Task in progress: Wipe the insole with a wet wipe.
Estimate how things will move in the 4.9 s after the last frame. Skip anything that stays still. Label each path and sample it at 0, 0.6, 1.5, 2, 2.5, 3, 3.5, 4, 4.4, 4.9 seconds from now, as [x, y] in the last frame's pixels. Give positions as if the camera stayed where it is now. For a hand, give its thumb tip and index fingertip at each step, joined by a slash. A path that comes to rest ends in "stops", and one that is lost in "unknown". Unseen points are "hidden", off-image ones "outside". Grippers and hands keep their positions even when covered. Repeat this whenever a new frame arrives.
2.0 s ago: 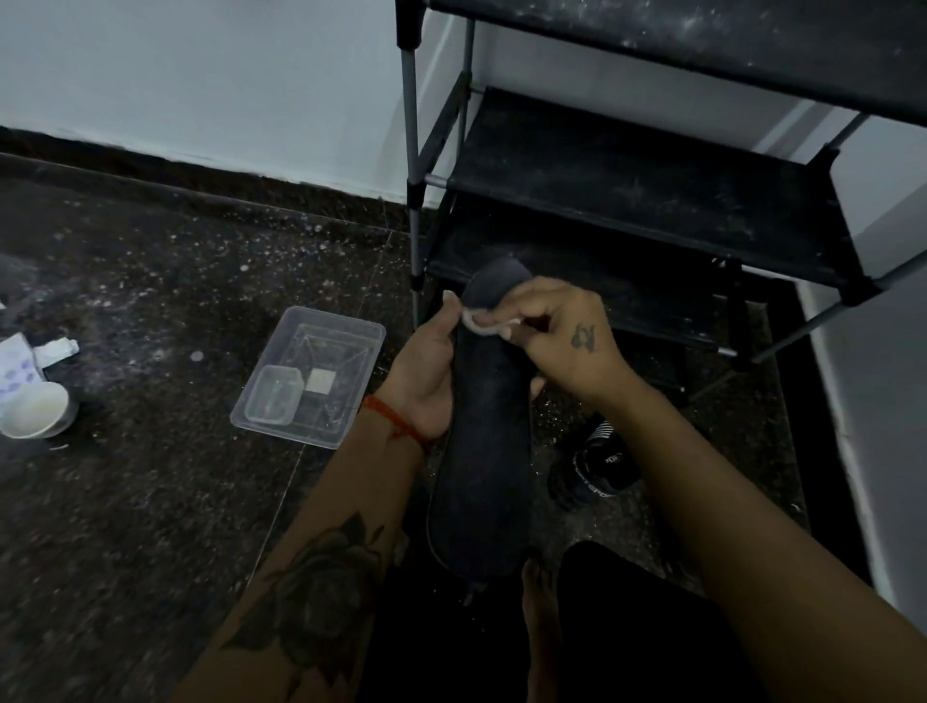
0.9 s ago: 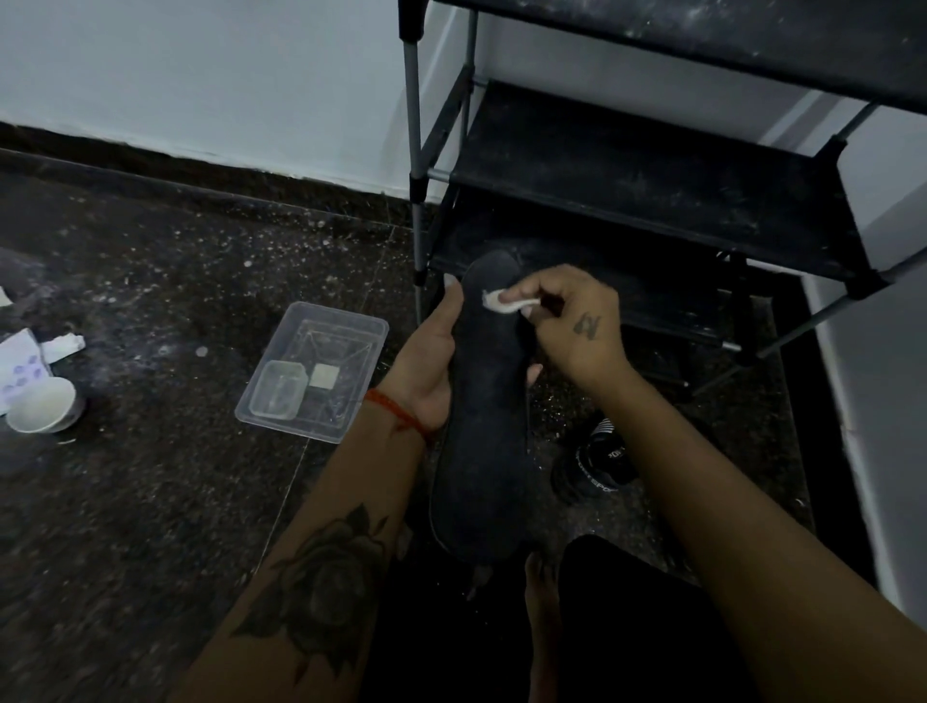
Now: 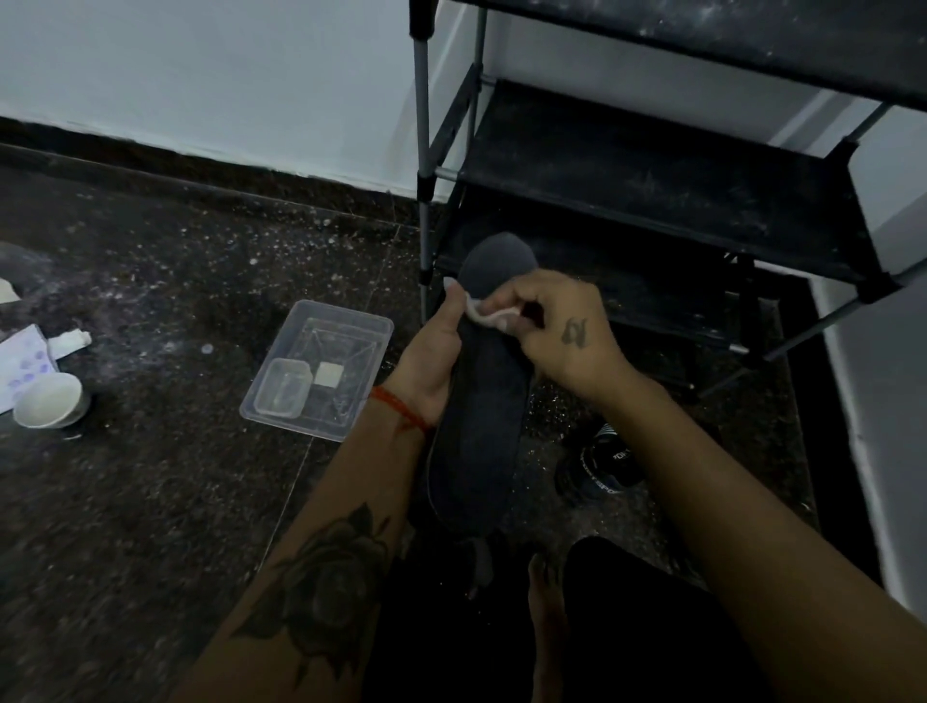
dark grey insole: [482, 384] [495, 363] [493, 348] [494, 351] [501, 353] [491, 344] [496, 325] [498, 309] [494, 300] [497, 284]
white wet wipe: [491, 315] [532, 289] [543, 301] [568, 267] [571, 248] [548, 282] [496, 288] [488, 309] [517, 313] [476, 337]
left hand: [456, 280]/[526, 309] [473, 272]/[543, 303] [464, 279]/[538, 318] [468, 278]/[539, 318] [472, 280]/[545, 322] [458, 275]/[535, 309] [471, 288]/[527, 309] [463, 290]/[517, 311] [465, 282]/[521, 299] [461, 293]/[519, 308]
right hand: [502, 319]/[482, 306] [543, 300]/[535, 283] [569, 304]/[549, 289] [574, 279]/[577, 260] [587, 255]/[583, 231] [544, 284]/[548, 267] [504, 304]/[497, 289] [495, 319]/[488, 311] [520, 315]/[519, 311] [487, 344]/[471, 335]

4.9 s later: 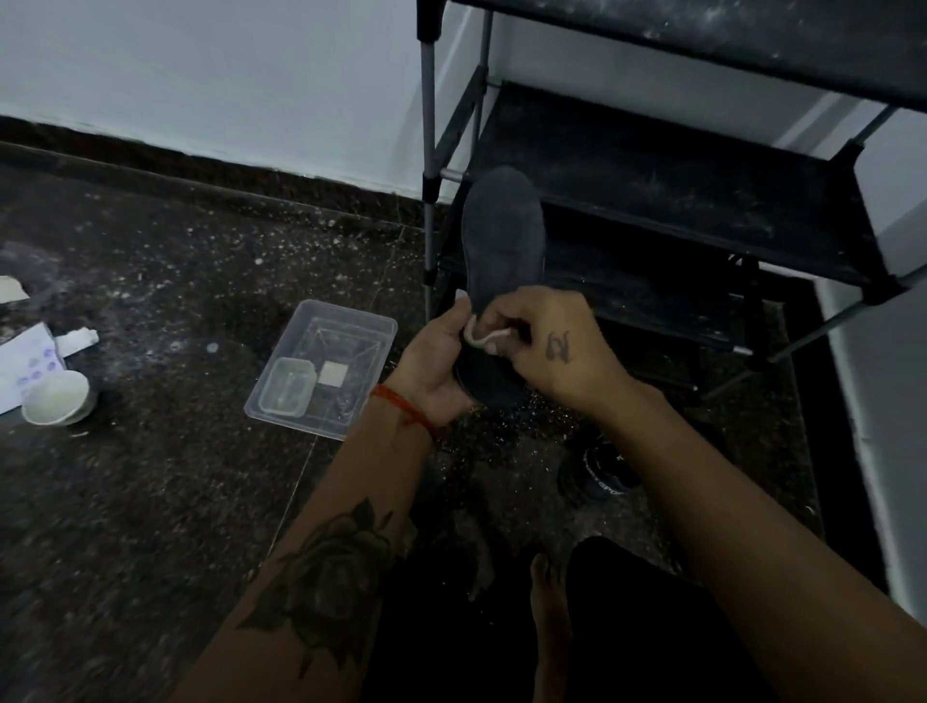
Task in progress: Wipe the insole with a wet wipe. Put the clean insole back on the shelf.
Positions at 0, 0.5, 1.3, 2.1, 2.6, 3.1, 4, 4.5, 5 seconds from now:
dark grey insole: [501, 284] [504, 281] [506, 283] [484, 310] [471, 414] [459, 437] [466, 449] stops
white wet wipe: [481, 336] [479, 352] [479, 359] [513, 316] [480, 401] [472, 446] [462, 364] [452, 369] [434, 338]
left hand: [466, 293]/[523, 308] [465, 290]/[523, 308] [466, 291]/[519, 305] [474, 342]/[485, 327] [468, 434]/[460, 424] [451, 461]/[444, 461] [457, 376]/[463, 365] [447, 383]/[467, 363] [416, 335]/[433, 325]
right hand: [491, 343]/[476, 335] [485, 361]/[467, 351] [493, 366]/[470, 358] [510, 318]/[510, 313] [479, 406]/[481, 403] [471, 448]/[476, 449] [462, 360]/[466, 367] [472, 336]/[453, 373] [444, 320]/[428, 332]

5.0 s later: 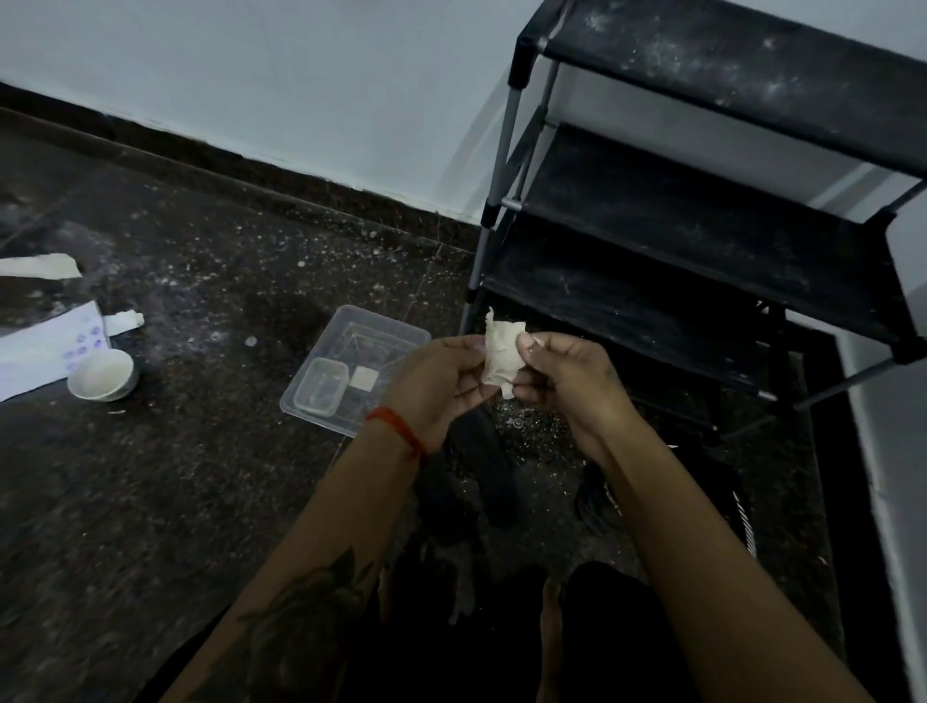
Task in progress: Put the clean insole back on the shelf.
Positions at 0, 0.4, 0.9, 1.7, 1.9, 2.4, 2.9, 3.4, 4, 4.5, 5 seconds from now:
dark grey insole: [437, 490] [437, 490] [437, 490] [437, 490] [437, 490] [437, 490] [437, 490] [437, 490] [437, 490] [437, 490] [427, 471]
white wet wipe: [503, 352] [493, 360] [497, 366] [476, 359] [461, 352] [418, 358] [340, 395] [318, 385] [324, 389] stops
left hand: [484, 348]/[501, 340] [492, 343]/[480, 352] [488, 369]/[478, 332] [473, 352]/[471, 324] [457, 348]/[458, 339] [396, 367]/[393, 352] [342, 415]/[335, 395] [313, 392]/[311, 395] [333, 360]/[314, 352] [440, 414]/[414, 390] [429, 473]/[397, 455]
right hand: [516, 337]/[500, 346] [512, 343]/[493, 350] [503, 347]/[509, 330] [482, 364]/[480, 324] [471, 349]/[467, 336] [432, 350]/[442, 335] [350, 395]/[341, 381] [325, 376]/[321, 377] [337, 355]/[332, 343] [465, 390]/[473, 374] [493, 468]/[506, 446]

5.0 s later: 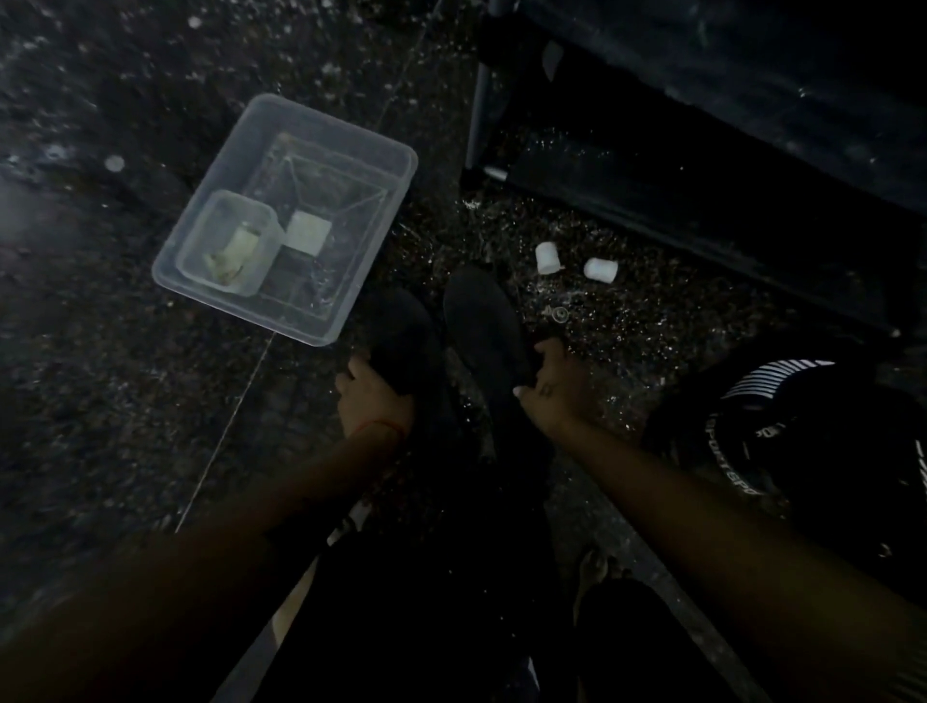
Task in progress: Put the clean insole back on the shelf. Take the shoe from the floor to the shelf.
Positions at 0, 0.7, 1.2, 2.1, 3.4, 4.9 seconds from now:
dark grey insole: [500, 374] [538, 342] hidden hidden hidden hidden
dark grey insole: [413, 384] [440, 355] [616, 42] hidden hidden hidden
black sport shoe: [760, 413] [760, 413] [760, 413] [760, 413] [760, 413] [790, 419]
black sport shoe: [886, 464] [886, 464] [886, 464] [886, 464] [886, 464] [874, 502]
left hand: [412, 393]/[361, 361] [407, 339]/[415, 331] unknown
right hand: [515, 387]/[538, 351] [556, 332]/[562, 327] unknown

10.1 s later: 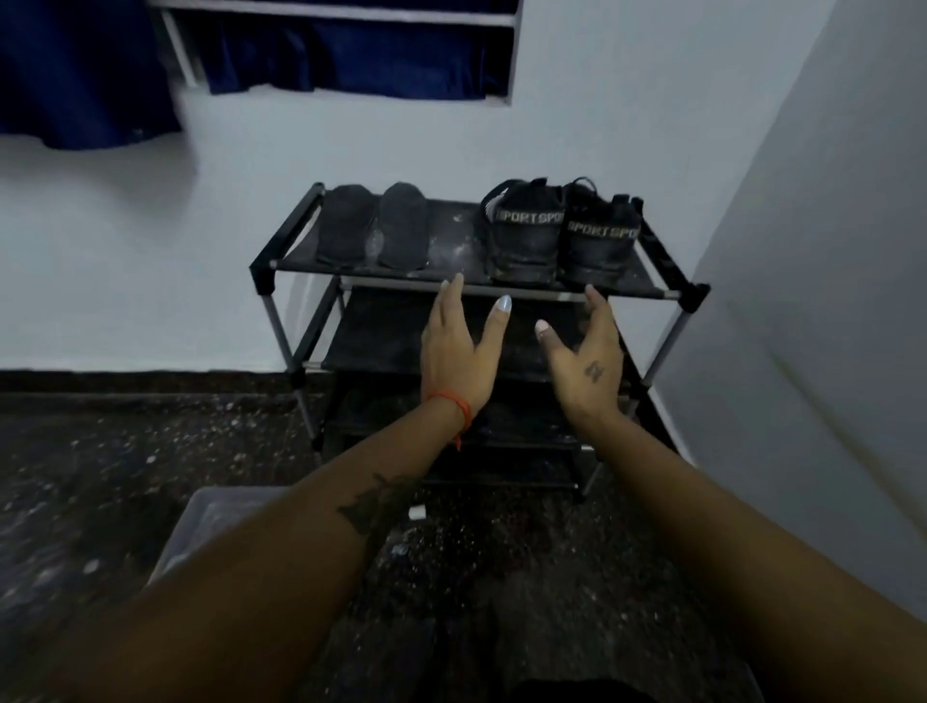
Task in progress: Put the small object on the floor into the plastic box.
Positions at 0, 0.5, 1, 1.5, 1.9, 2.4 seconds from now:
small white plastic cap: [385, 514] [385, 514] [385, 514] [375, 517] [367, 519] [240, 537]
small white plastic cap: [417, 512] [417, 512] [417, 512] [416, 519] [399, 523] [280, 531]
left hand: [503, 299]/[459, 268] [405, 451]/[373, 424] [389, 500]/[361, 485] [389, 518]/[387, 509] [366, 520]/[364, 507] [245, 538]/[241, 528]
right hand: [540, 321]/[591, 284] [434, 469]/[464, 432] [407, 515]/[420, 484] [423, 524]/[411, 508] [390, 527]/[397, 514] [276, 541]/[277, 524]

